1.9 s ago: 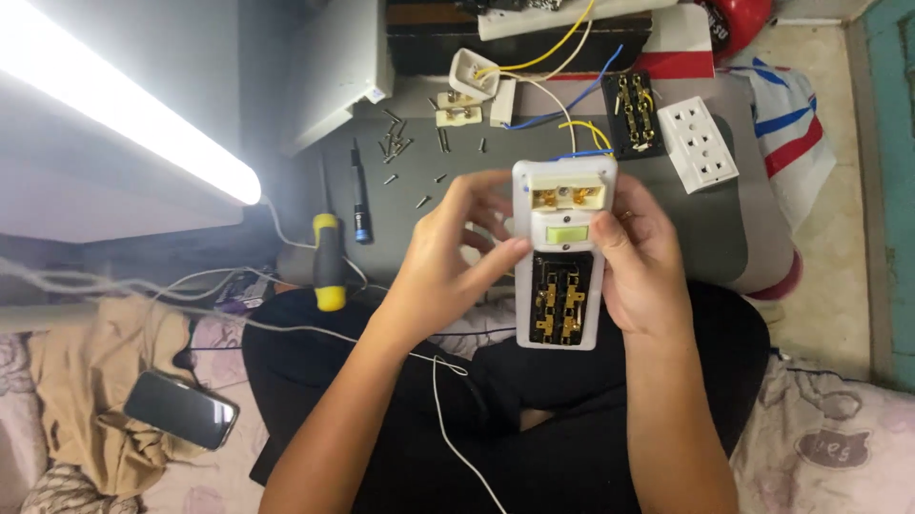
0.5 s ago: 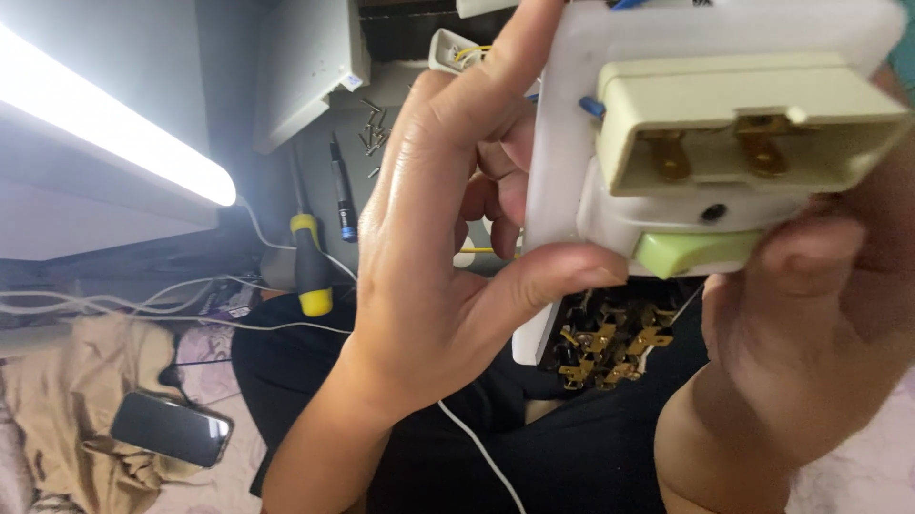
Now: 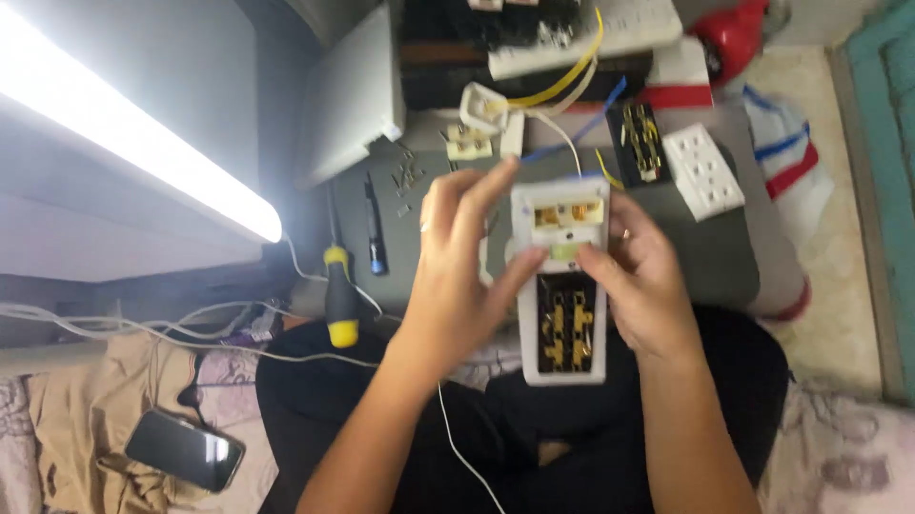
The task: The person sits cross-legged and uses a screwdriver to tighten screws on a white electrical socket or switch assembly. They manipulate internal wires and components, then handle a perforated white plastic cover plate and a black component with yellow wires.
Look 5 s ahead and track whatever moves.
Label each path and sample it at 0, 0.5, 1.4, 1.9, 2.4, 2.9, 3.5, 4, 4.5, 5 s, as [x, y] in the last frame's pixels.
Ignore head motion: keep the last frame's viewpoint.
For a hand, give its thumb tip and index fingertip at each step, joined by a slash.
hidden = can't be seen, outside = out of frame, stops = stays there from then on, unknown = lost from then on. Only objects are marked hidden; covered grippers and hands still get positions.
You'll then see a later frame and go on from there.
white switch and socket panel: [562, 280] [570, 272] [597, 282] [587, 282] [564, 280] [557, 288] [550, 293] [558, 299] [563, 306] [569, 312]
cream fuse cover: [469, 148] [469, 148] [478, 154] [483, 157] [494, 212] [508, 214] [531, 231] [547, 231] [550, 241] [555, 252]
left hand: [541, 245]/[512, 164] [533, 386]/[553, 372] [469, 166]/[464, 150] [491, 160]/[475, 152] [502, 214]/[498, 201] [501, 215]/[526, 202] [539, 238]/[531, 247] [542, 241]/[540, 240] [542, 252]/[540, 253] [551, 263]/[547, 263]
right hand: [577, 246]/[588, 195] [568, 236]/[583, 185] [592, 240]/[599, 187] [589, 236]/[595, 183] [569, 233]/[576, 191] [565, 237]/[564, 192] [558, 240]/[552, 205] [565, 236]/[556, 201] [560, 241]/[547, 208] [561, 246]/[553, 217]

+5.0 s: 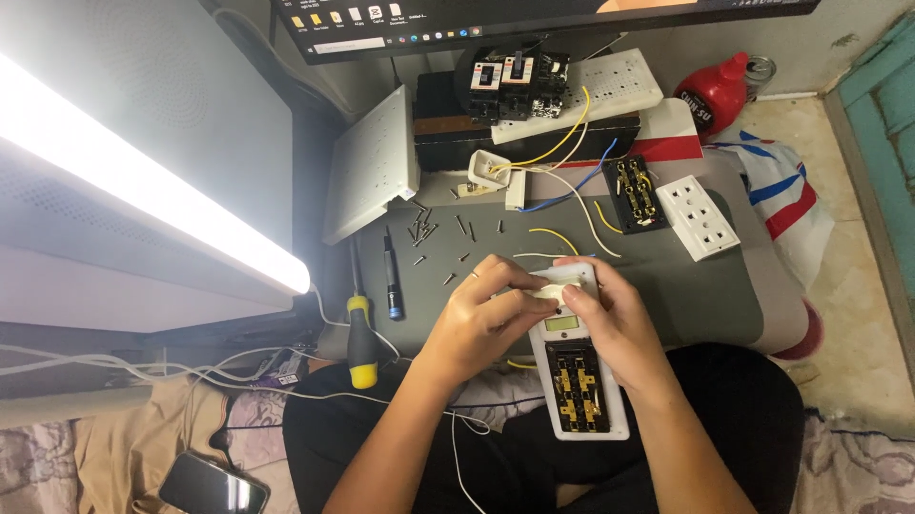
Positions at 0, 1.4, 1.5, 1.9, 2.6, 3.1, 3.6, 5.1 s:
white switch and socket panel: [575, 350] [561, 325] [563, 323] [568, 315] [577, 310] [561, 315] [559, 314] [593, 294]
cream fuse cover: [556, 294] [562, 280] [564, 277] [579, 267] [595, 258] [574, 265] [574, 266] [622, 238]
small black and blue screwdriver: [390, 274] [390, 274] [390, 274] hidden hidden [520, 244] [519, 246] [442, 231]
left hand: [553, 305]/[548, 305] [544, 289]/[539, 254] [546, 284]/[541, 256] [459, 260]/[439, 237] [400, 286]/[401, 265] [552, 296]/[535, 261] [551, 297]/[533, 264] [442, 257]/[473, 237]
right hand: [563, 288]/[556, 261] [564, 290]/[567, 246] [565, 288]/[570, 245] [585, 275]/[594, 242] [597, 273]/[601, 236] [570, 292]/[583, 240] [580, 295]/[590, 244] [624, 268]/[640, 226]

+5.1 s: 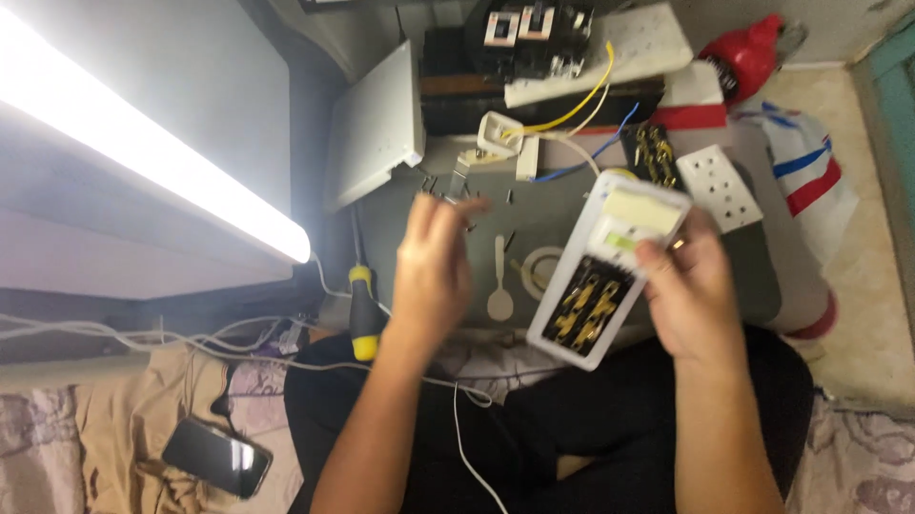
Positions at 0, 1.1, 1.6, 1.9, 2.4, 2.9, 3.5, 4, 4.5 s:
white switch and socket panel: [608, 268] [602, 271] [637, 280] [772, 298] [710, 340] [670, 282] [632, 265] [622, 277] [615, 273]
cream fuse cover: [642, 210] [633, 212] [661, 211] [817, 218] [722, 260] [681, 225] [650, 194] [639, 207] [616, 223]
small black and blue screwdriver: [452, 197] [486, 210] [502, 228] [512, 240] [802, 203] [584, 234] [519, 215] [532, 213] [544, 249]
left hand: [451, 226]/[485, 204] [497, 243]/[490, 236] [509, 246]/[528, 243] [496, 257]/[530, 252] [755, 236]/[780, 232] [579, 251]/[606, 247] [530, 244]/[540, 226] [537, 242]/[530, 241] [575, 275]/[568, 260]
right hand: [643, 242]/[661, 198] [628, 238]/[652, 193] [651, 232]/[676, 196] [836, 246]/[826, 197] [744, 283]/[718, 235] [684, 252]/[722, 188] [650, 213]/[661, 172] [642, 228]/[660, 182] [634, 245]/[671, 187]

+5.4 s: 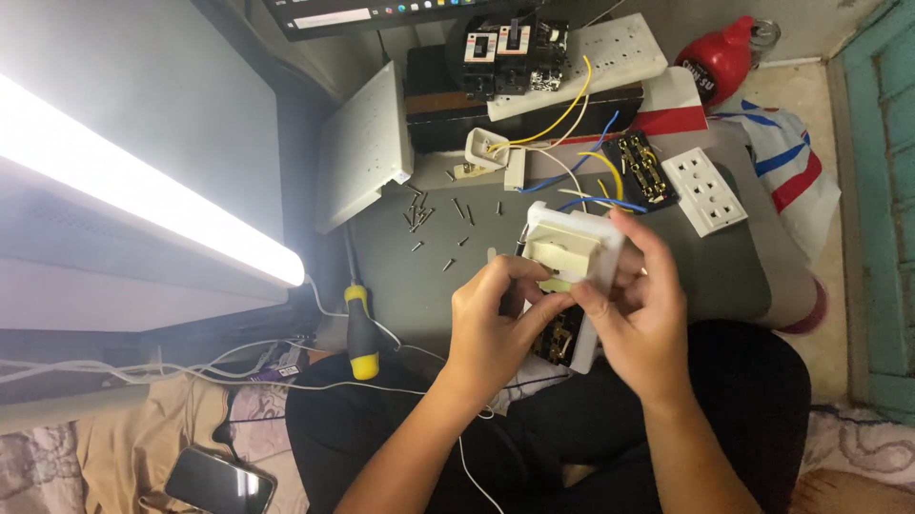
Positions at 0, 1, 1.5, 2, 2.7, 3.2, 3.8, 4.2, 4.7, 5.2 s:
white switch and socket panel: [569, 288] [583, 267] [614, 267] [610, 270] [617, 267] [595, 229] [590, 231] stops
cream fuse cover: [559, 254] [594, 209] [609, 206] [601, 211] [590, 222] [550, 206] [544, 209] [541, 209] [533, 214] [540, 212]
small black and blue screwdriver: [519, 251] [535, 258] [587, 273] [590, 272] [563, 285] [541, 274] [542, 276] [519, 279] [525, 276] [526, 274]
left hand: [569, 295]/[541, 275] [516, 272]/[524, 211] [551, 292]/[555, 279] [545, 292]/[555, 280] [532, 312]/[540, 283] [517, 287]/[532, 279] [517, 299]/[529, 287] [525, 301]/[522, 286] [519, 295]/[521, 280] [516, 287]/[528, 273]
right hand: [576, 285]/[620, 212] [604, 253]/[652, 187] [621, 251]/[678, 184] [613, 255]/[676, 186] [608, 271]/[678, 199] [572, 249]/[609, 179] [572, 256]/[616, 184] [571, 251]/[614, 195] [566, 256]/[602, 202] [574, 255]/[615, 199]

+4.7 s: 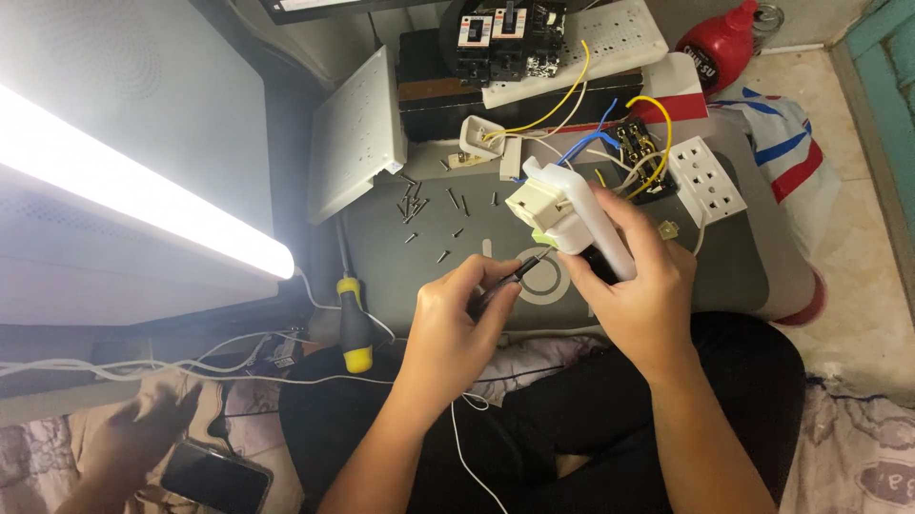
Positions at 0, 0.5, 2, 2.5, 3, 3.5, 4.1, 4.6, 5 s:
white switch and socket panel: [576, 228] [583, 226] [572, 228] [630, 237] [587, 259] [573, 265] [567, 251] [570, 248] [543, 229]
cream fuse cover: [529, 206] [536, 203] [531, 209] [641, 171] [593, 188] [586, 195] [588, 185] [599, 182] [555, 146]
small black and blue screwdriver: [515, 274] [526, 268] [525, 265] [458, 233] [377, 223] [380, 249] stops
left hand: [513, 289]/[516, 273] [511, 280]/[523, 266] [514, 274]/[524, 266] [451, 256]/[466, 227] [383, 274]/[384, 231] [442, 257]/[421, 243] [520, 277]/[536, 256] [521, 275]/[538, 250] [504, 257]/[520, 231]
right hand: [562, 248]/[600, 193] [570, 248]/[613, 190] [572, 253]/[597, 209] [662, 217]/[679, 161] [616, 232]/[617, 184] [607, 239]/[610, 189] [594, 240]/[616, 176] [611, 237]/[627, 176] [576, 250]/[596, 191]

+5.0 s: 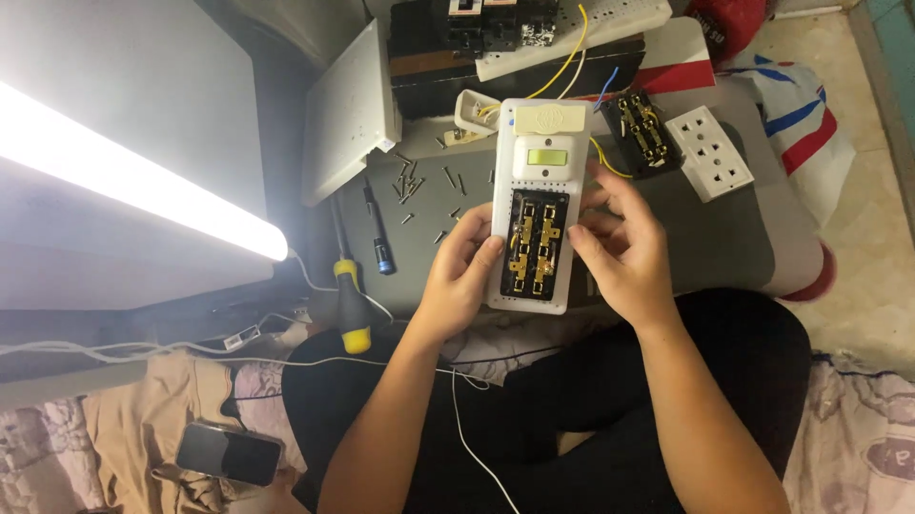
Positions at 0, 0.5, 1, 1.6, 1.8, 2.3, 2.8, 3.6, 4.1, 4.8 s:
white switch and socket panel: [539, 206] [532, 207] [496, 198] [496, 219] [524, 227] [584, 235] [619, 212] [709, 105] [695, 93] [695, 93]
cream fuse cover: [550, 119] [541, 113] [482, 94] [476, 109] [518, 120] [619, 143] [647, 97] [719, 20] [703, 19] [703, 19]
black socket base with yellow wire: [642, 133] [642, 133] [642, 133] [649, 139] [647, 139] [644, 145] [715, 135] [905, 121] [721, 145] [644, 171]
white perforated socket cover plate: [709, 153] [709, 153] [709, 153] [719, 138] [715, 137] [724, 140] [791, 166] [892, 216] [819, 196] [734, 174]
black circuit breakers with white labels: [482, 20] [482, 20] [482, 20] [482, 20] [482, 20] [482, 20] [482, 20] [482, 20] [482, 20] outside
left hand: [499, 235]/[516, 208] [487, 232]/[506, 209] [450, 234]/[470, 196] [447, 255]/[470, 210] [465, 254]/[490, 214] [519, 253]/[537, 226] [542, 229]/[560, 204] [655, 116]/[659, 134] [625, 161]/[622, 124] [572, 11]/outside
right hand: [574, 227]/[594, 165] [576, 232]/[586, 169] [673, 174]/[692, 147] [626, 184]/[699, 120] [629, 178]/[686, 124] [623, 179]/[672, 145] [694, 178]/[725, 143] [879, 176]/[854, 125] [691, 188]/[754, 139] [626, 205]/[677, 164]

